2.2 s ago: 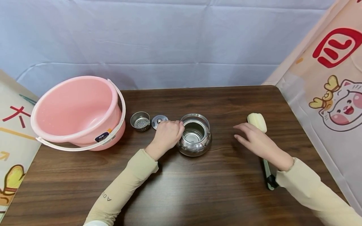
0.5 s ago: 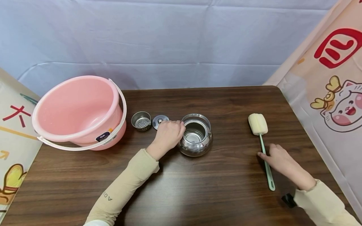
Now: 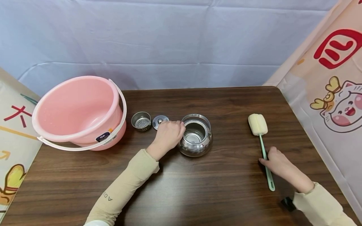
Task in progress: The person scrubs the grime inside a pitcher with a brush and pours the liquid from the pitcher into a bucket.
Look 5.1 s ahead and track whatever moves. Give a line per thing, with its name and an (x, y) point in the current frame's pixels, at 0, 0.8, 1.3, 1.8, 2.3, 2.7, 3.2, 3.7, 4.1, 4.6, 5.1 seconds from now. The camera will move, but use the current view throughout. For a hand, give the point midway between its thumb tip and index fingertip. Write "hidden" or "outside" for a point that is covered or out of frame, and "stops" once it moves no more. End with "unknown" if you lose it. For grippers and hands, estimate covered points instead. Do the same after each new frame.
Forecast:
sponge brush with green handle: (260, 132) (261, 130) (262, 125) (264, 119) (256, 112) (255, 104) (251, 100) (246, 96) (240, 94) (232, 98) (226, 103)
right hand: (269, 157) (274, 156) (282, 147) (288, 139) (287, 129) (286, 121) (283, 114) (282, 107) (278, 102) (274, 101) (268, 101)

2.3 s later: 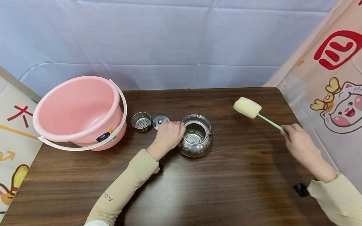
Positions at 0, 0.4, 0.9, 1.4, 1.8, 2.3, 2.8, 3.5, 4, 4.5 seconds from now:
sponge brush with green handle: (256, 112) (254, 105) (250, 101) (246, 96) (240, 95) (231, 99) (225, 104) (217, 112) (213, 118) (209, 122)
right hand: (287, 130) (286, 121) (282, 115) (281, 108) (277, 103) (274, 101) (267, 101) (258, 105) (252, 108) (246, 112)

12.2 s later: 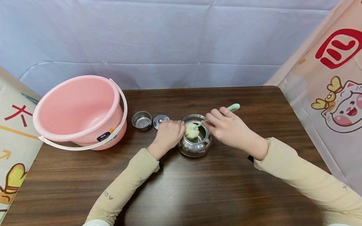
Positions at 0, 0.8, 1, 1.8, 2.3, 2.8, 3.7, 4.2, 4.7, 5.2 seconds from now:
sponge brush with green handle: (195, 127) (198, 128) (199, 129) (202, 131) (200, 133) (196, 132) (195, 127) (196, 127) (198, 129) (201, 131)
right hand: (211, 121) (216, 123) (216, 124) (220, 123) (219, 123) (216, 121) (212, 122) (215, 126) stops

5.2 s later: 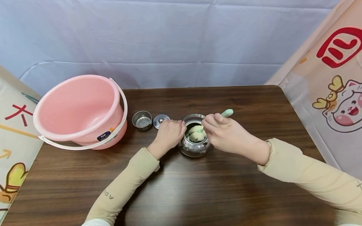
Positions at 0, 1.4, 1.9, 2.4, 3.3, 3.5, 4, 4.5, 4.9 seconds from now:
right hand: (216, 126) (219, 121) (218, 119) (216, 121) (216, 128) (216, 128) (218, 127) (219, 125) (219, 123)

